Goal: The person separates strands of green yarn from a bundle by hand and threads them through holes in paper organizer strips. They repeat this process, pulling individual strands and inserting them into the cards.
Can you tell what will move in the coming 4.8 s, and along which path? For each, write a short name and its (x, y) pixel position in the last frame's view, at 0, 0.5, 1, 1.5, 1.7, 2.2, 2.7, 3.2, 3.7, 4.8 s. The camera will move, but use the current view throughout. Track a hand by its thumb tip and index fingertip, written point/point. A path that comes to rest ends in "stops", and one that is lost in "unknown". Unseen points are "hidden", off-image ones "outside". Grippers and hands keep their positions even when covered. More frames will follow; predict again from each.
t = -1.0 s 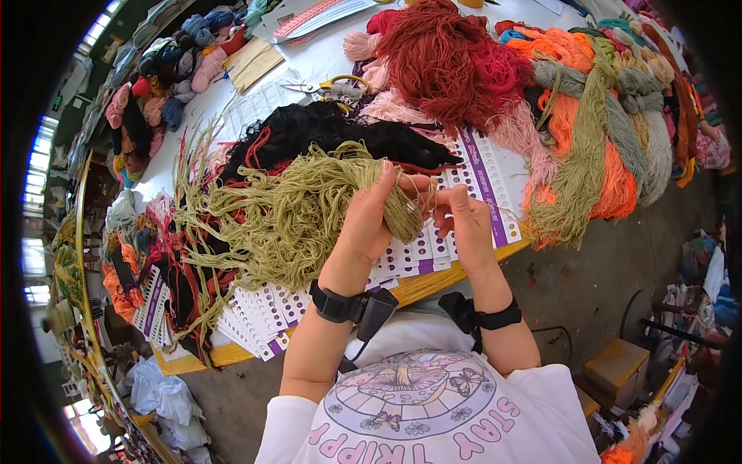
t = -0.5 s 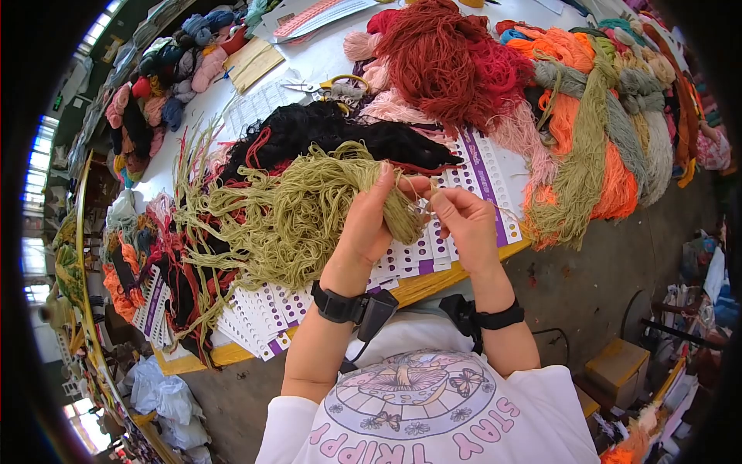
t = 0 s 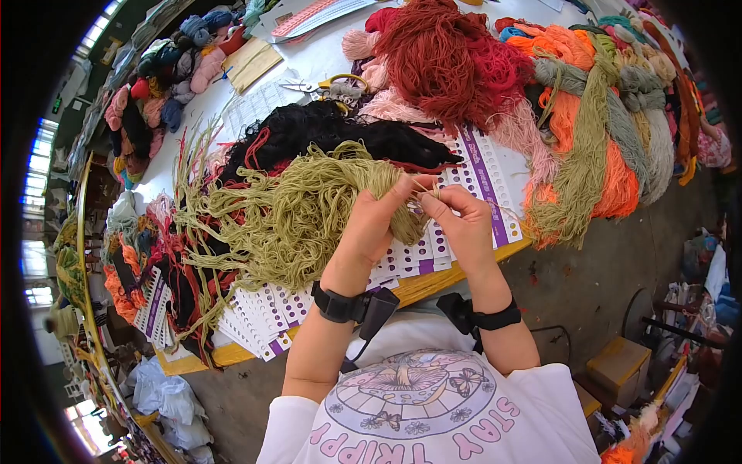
olive green yarn bundle: (311, 211) (293, 216) (336, 200) (339, 202) (340, 201) (345, 198) (341, 197) (331, 198) (300, 203) (297, 216)
small bunch of green yarn strands: (422, 195) (569, 240) (471, 192) (464, 162) (465, 162) (460, 167) (459, 168) (404, 165) hidden hidden
left hand: (400, 171)/(427, 179) (172, 202)/(171, 198) (460, 181)/(460, 182) (452, 178)/(449, 178) (447, 174)/(443, 176) (457, 170)/(457, 178) (431, 161)/(441, 164) (322, 139)/(324, 144) (377, 150)/(420, 156) (381, 170)/(418, 176)
right hand: (424, 202)/(425, 202) (648, 249)/(648, 258) (472, 175)/(455, 175) (467, 167)/(465, 172) (467, 165)/(467, 169) (466, 174)/(467, 168) (465, 173)/(469, 169) (455, 187)/(466, 156) (419, 189)/(410, 181) (416, 195)/(410, 193)

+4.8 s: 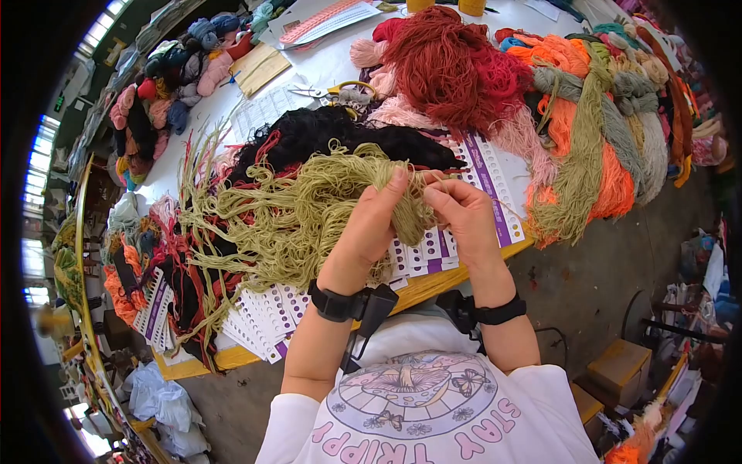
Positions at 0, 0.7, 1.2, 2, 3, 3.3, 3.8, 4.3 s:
olive green yarn bundle: (315, 211) (317, 205) (303, 210) (356, 194) (358, 193) (362, 187) (297, 204) (199, 313)
small bunch of green yarn strands: (427, 189) (430, 182) (575, 259) (476, 173) (477, 171) (479, 165) (365, 165) hidden
left hand: (397, 167)/(431, 175) (412, 180)/(422, 172) (181, 179)/(183, 177) (464, 181)/(465, 181) (458, 164)/(460, 167) (476, 169)/(481, 169) (189, 141)/(190, 133) unknown
right hand: (430, 192)/(424, 191) (443, 186)/(435, 180) (674, 252)/(671, 260) (485, 174)/(484, 174) (484, 176)/(484, 171) (485, 166)/(486, 172) (468, 197)/(479, 161) (468, 208)/(470, 205)

